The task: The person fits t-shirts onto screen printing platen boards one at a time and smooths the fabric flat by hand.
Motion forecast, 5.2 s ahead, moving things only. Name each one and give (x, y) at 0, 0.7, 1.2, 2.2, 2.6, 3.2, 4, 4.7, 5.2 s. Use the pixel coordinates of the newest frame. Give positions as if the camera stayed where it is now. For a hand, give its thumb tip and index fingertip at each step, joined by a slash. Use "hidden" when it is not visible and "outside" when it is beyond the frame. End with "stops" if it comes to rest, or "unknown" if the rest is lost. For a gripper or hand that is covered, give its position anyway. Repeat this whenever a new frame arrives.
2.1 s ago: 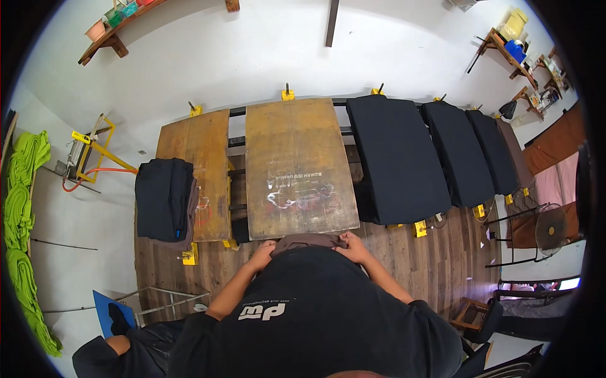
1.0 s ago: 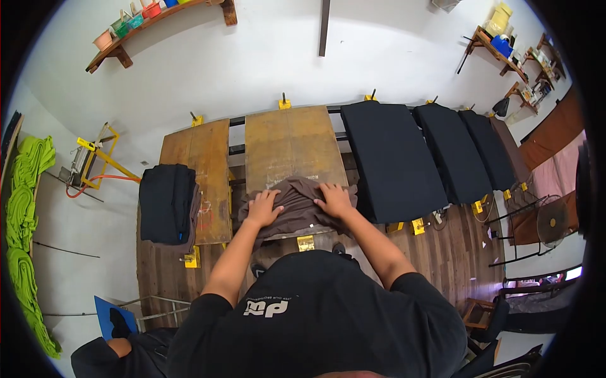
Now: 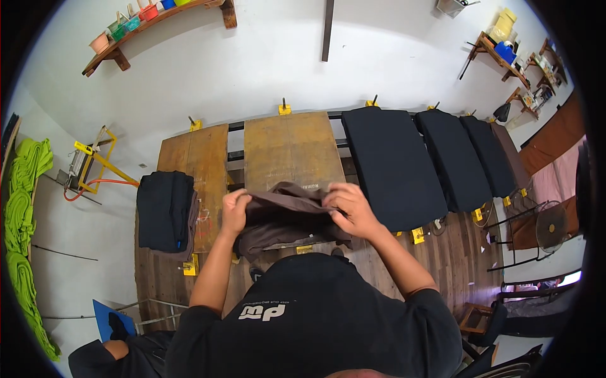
brown t-shirt: (289, 217) (297, 214) (276, 267) (315, 220) (290, 226) (325, 226) (309, 226) (303, 191) (303, 168)
left hand: (250, 195)/(250, 196) (230, 200)/(236, 189) (158, 229)/(154, 227) (267, 287)/(240, 268) (250, 286)/(234, 267) (267, 269)/(239, 248) (249, 238)/(245, 239) (242, 208)/(243, 198) (221, 185)/(230, 170)
right hand: (335, 211)/(332, 208) (377, 207)/(359, 201) (337, 320)/outside (408, 186)/(410, 174) (398, 214)/(408, 201) (412, 184)/(408, 172) (380, 246)/(404, 225) (395, 206)/(382, 190) (393, 182)/(395, 168)

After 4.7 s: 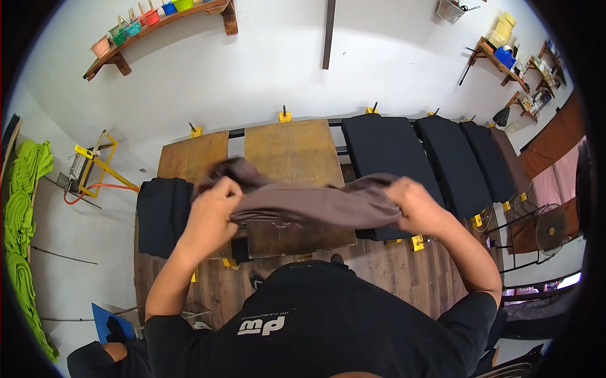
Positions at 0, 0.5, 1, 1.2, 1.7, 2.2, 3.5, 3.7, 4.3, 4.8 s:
brown t-shirt: (303, 201) (304, 179) (304, 215) (303, 207) (309, 229) (316, 259) (302, 273) (303, 276) (304, 259) (302, 239)
left hand: (243, 218)/(244, 208) (222, 195)/(231, 180) (238, 227)/(242, 212) (228, 222)/(233, 205) (223, 199)/(283, 202) (271, 238)/(285, 238) (283, 290)/(280, 288) (277, 298)/(280, 292) (259, 274)/(257, 266) (255, 254)/(243, 243)
right hand: (395, 215)/(382, 200) (393, 192)/(395, 179) (393, 187)/(380, 157) (392, 188)/(376, 157) (390, 212)/(352, 194) (347, 240)/(332, 223) (329, 279)/(332, 274) (327, 295)/(330, 288) (355, 256)/(361, 246) (349, 226)/(355, 218)

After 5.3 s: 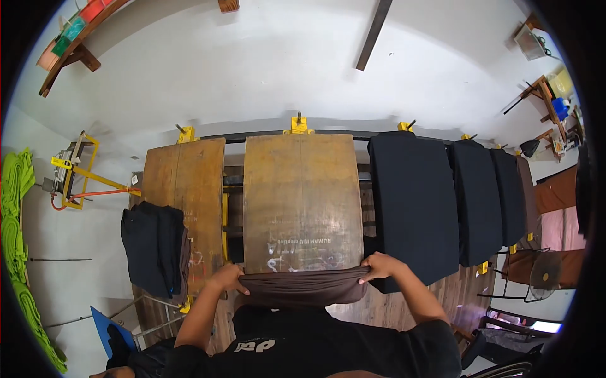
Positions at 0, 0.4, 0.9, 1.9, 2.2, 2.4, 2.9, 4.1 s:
brown t-shirt: (303, 286) (300, 229) (299, 209) (300, 200) (301, 201) (301, 200) (299, 196) (303, 229)
left hand: (248, 295)/(241, 282) (242, 199)/(233, 190) (241, 136)/(241, 143) (244, 128)/(236, 129) (256, 125)/(251, 134) (256, 125)/(252, 133) (255, 124)/(250, 131) (251, 276)/(245, 283)
right hand: (361, 282)/(366, 270) (354, 187)/(368, 181) (349, 99)/(351, 110) (332, 130)/(340, 127) (343, 130)/(349, 139) (335, 112)/(342, 123) (337, 135)/(343, 132) (356, 267)/(359, 268)

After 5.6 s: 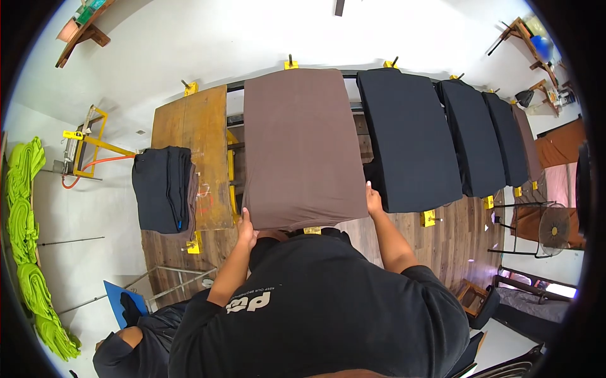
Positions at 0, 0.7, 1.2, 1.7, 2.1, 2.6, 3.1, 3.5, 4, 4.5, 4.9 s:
brown t-shirt: (303, 148) (303, 149) (304, 149) (302, 145) (302, 141) (301, 136) (301, 137) (303, 135) (303, 139) (300, 134) (301, 133)
left hand: (244, 207)/(251, 208) (286, 234)/(287, 229) (295, 233)/(294, 241) (273, 219)/(259, 235) (301, 160)/(290, 137) (313, 155)/(302, 133) (323, 153)/(315, 130) (324, 154)/(317, 130) unknown
right hand: (367, 181)/(364, 194) (344, 226)/(341, 225) (334, 227)/(338, 233) (338, 200)/(347, 210) (312, 146)/(320, 127) (327, 142)/(335, 122) (354, 132)/(357, 137) (363, 131)/(365, 138) (367, 129)/(368, 136) (356, 124)/(362, 125) (343, 106)/(356, 100)

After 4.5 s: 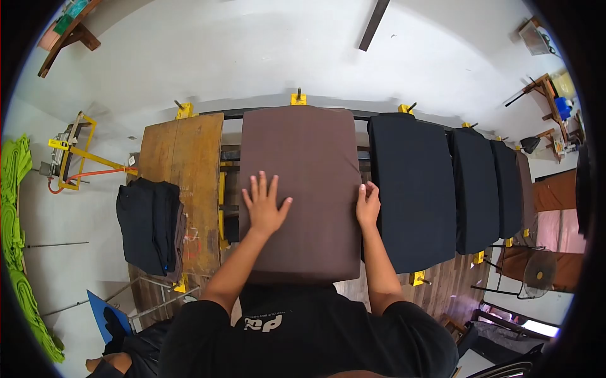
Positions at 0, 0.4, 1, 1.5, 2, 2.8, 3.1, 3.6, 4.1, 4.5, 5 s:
left hand: (289, 199)/(274, 176) (272, 179)/(257, 161) (276, 132)/(264, 111) (278, 112)/(263, 107) (282, 108)/(258, 106) (280, 109)/(259, 104) (272, 112)/(248, 94) (271, 264)/(257, 240) (273, 269)/(257, 242) stops
right hand: (363, 185)/(368, 183) (352, 162)/(366, 154) (333, 128)/(349, 112) (319, 106)/(333, 95) (301, 113)/(316, 102) (313, 107)/(327, 96) (321, 110)/(328, 99) (341, 242)/(363, 221) (498, 292)/(511, 260) unknown

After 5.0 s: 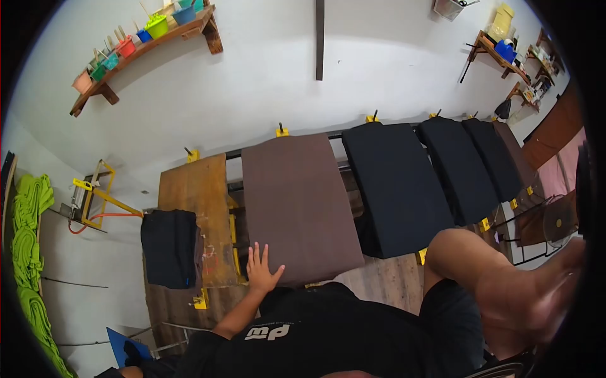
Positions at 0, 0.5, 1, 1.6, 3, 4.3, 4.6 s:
left hand: (283, 267)/(266, 245) (283, 267)/(266, 246) (282, 266)/(265, 246) (297, 283)/(291, 265) (288, 275)/(288, 279) (251, 263)/(256, 264) (248, 260)/(255, 261)

